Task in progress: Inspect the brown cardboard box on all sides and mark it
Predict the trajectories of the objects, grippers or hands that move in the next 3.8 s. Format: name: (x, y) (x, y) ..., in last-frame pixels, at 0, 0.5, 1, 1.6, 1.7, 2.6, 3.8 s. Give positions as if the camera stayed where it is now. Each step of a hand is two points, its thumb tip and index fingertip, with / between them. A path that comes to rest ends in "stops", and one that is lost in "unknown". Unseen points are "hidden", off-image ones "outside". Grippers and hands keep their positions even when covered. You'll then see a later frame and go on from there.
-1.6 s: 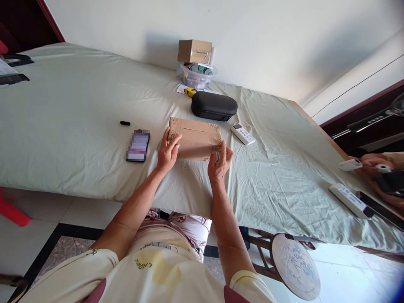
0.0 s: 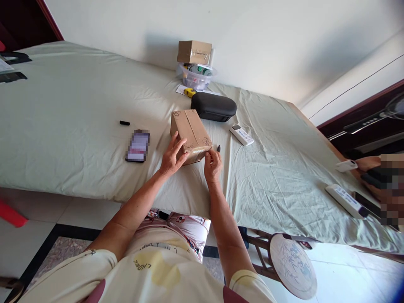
brown cardboard box with pen scribbles: (191, 134) (188, 132) (190, 133) (190, 135) (191, 135) (195, 136) (198, 138)
left hand: (187, 153)/(185, 139) (175, 145)/(172, 132) (169, 139)/(167, 133) (170, 140)/(170, 142) (170, 139)/(170, 142) (191, 155)/(171, 132) (184, 153)/(173, 132)
right hand: (208, 153)/(205, 150) (207, 152)/(204, 151) (198, 155)/(204, 146) (188, 159)/(202, 142) (189, 160)/(202, 142) (186, 161)/(196, 144) (203, 153)/(211, 146)

